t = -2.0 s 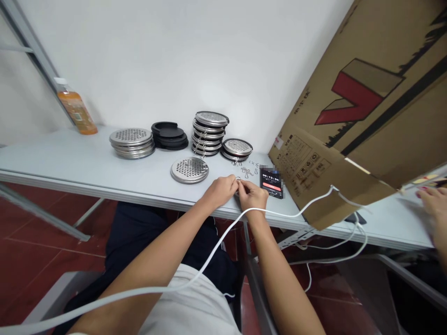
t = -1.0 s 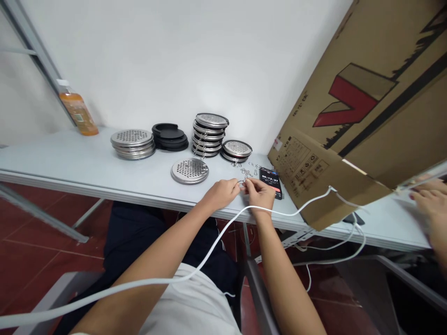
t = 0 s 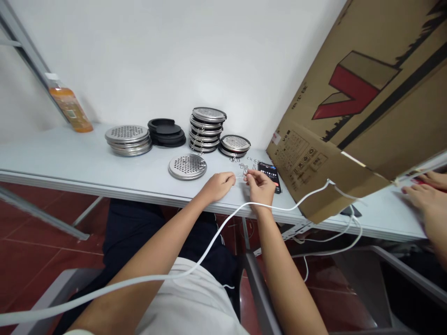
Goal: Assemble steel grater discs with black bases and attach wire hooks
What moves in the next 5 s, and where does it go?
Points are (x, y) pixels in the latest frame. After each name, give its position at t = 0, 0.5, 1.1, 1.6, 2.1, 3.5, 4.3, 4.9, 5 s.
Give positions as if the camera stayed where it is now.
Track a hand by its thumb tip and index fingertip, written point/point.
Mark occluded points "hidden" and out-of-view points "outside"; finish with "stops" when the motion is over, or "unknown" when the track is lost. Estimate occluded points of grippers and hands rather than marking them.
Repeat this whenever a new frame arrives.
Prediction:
perforated steel disc tin: (187, 167) (187, 167) (187, 167) (187, 167) (187, 167) (174, 146) (190, 168) stops
small wire hook: (242, 178) (242, 178) (241, 177) (239, 177) (245, 181) (229, 183) (232, 174) (227, 171) (229, 171)
left hand: (234, 179)/(232, 187) (234, 179)/(231, 187) (233, 179)/(233, 186) (233, 175)/(235, 184) (228, 182)/(228, 166) (161, 147)/(165, 145) (184, 179)/(190, 170) (161, 138)/(165, 132) (155, 133)/(160, 121)
right hand: (247, 174)/(248, 171) (249, 176)/(248, 173) (249, 175)/(249, 173) (243, 176)/(243, 172) (253, 174)/(257, 184) (231, 184)/(229, 185) (236, 176)/(230, 175) (230, 173)/(226, 170) (230, 171)/(227, 167)

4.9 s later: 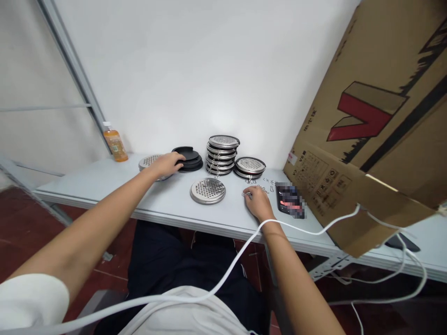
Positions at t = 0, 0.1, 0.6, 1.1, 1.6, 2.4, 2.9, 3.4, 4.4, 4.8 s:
perforated steel disc tin: (208, 191) (208, 191) (207, 190) (215, 194) (221, 188) (207, 193) (214, 197) (208, 202) (206, 201) (210, 211)
black round base: (185, 154) (187, 152) (185, 146) (181, 195) (186, 195) (200, 198) (206, 201) (202, 206) (201, 203) (205, 212)
left hand: (184, 165)/(187, 159) (179, 160)/(183, 150) (181, 159)/(179, 157) (177, 211)/(174, 211) (181, 190)/(179, 181) (186, 177)/(193, 180) (196, 184)/(199, 183) (193, 182)/(199, 183) (190, 189)/(195, 181) (199, 221)/(212, 208)
right hand: (248, 195)/(243, 193) (248, 193)/(244, 190) (207, 190)/(223, 185) (221, 191)/(227, 192) (230, 180)/(234, 175) (216, 189)/(217, 191) (222, 197)/(224, 196) (218, 217)/(215, 205) (217, 216)/(219, 194) (247, 200)/(246, 195)

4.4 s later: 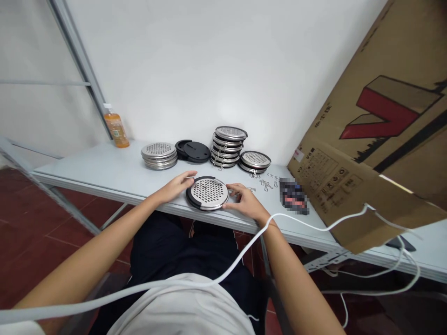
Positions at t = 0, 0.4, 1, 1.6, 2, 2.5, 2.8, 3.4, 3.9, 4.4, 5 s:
perforated steel disc tin: (210, 193) (214, 203) (220, 185) (219, 195) stops
black round base: (206, 195) (211, 203) (219, 182) (219, 190) stops
small wire hook: (251, 189) (248, 189) (249, 189) (245, 191) (243, 190) (237, 192) (229, 193) (222, 197) (224, 199) stops
left hand: (195, 180)/(199, 172) (203, 212)/(217, 200) (217, 179)/(212, 170) (220, 182)/(214, 177) (222, 178)/(223, 172) (223, 205)/(236, 195) (215, 196)/(224, 188) (211, 193)/(225, 190) (223, 196)/(228, 190) (221, 199)/(226, 196) (225, 202)/(228, 197)
right hand: (221, 207)/(223, 186) (251, 194)/(249, 188) (250, 187)/(249, 189) (245, 187)/(244, 184) (242, 189)/(247, 188) (239, 192)/(240, 193) (231, 193)/(230, 193) (226, 197)/(222, 200) (226, 197)/(223, 203) (226, 200)/(224, 205) (232, 203)/(228, 205)

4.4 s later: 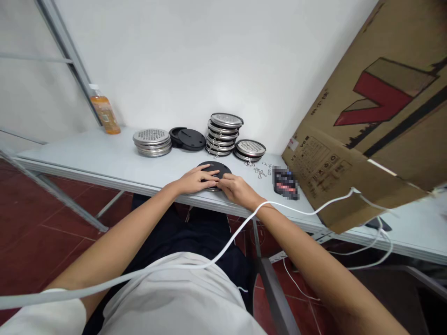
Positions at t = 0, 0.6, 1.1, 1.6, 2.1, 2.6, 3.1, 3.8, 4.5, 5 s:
perforated steel disc tin: (213, 179) (213, 181) (214, 181) (214, 178) (212, 178) (212, 177) (213, 178) (229, 167) (221, 174) (265, 151)
black round base: (213, 174) (213, 176) (214, 176) (214, 173) (212, 173) (212, 172) (213, 173) (224, 165) (216, 172) (263, 153)
small wire hook: (219, 185) (221, 186) (223, 194) (219, 188) (222, 186) (223, 183) hidden hidden hidden hidden
left hand: (216, 185)/(221, 182) (219, 188)/(223, 183) (216, 184)/(219, 177) (216, 184)/(219, 175) (211, 186)/(218, 175) (219, 189)/(216, 170) (218, 193)/(215, 171) (209, 169)/(209, 167) (207, 171)/(210, 163) (208, 171)/(212, 172)
right hand: (220, 185)/(218, 191) (226, 188)/(222, 191) (228, 192)/(231, 199) (219, 193)/(225, 202) (227, 181)/(230, 193) (227, 186)/(225, 192) (222, 192)/(225, 175) (241, 176)/(237, 181) (227, 187)/(234, 200) (274, 161)/(274, 169)

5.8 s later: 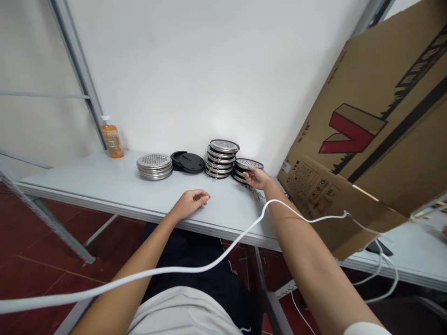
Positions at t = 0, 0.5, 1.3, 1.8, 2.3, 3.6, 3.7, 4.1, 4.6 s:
perforated steel lid: (154, 160) (154, 160) (154, 160) (154, 160) (154, 160) (157, 160) (157, 160) (191, 175) (215, 186)
shallow steel dish: hidden hidden hidden hidden hidden hidden hidden (191, 181) (217, 201)

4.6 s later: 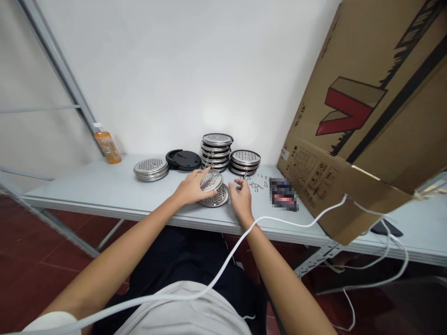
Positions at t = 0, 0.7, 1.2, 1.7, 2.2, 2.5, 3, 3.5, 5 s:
perforated steel lid: (208, 181) (174, 193) (168, 193) stops
left hand: (216, 192)/(209, 167) (188, 203)/(184, 185) (209, 200)/(206, 182) (209, 201)/(204, 183) (210, 201)/(204, 182) (209, 200)/(204, 183) (209, 201)/(206, 185) stops
right hand: (231, 183)/(233, 180) (217, 196)/(217, 196) unknown

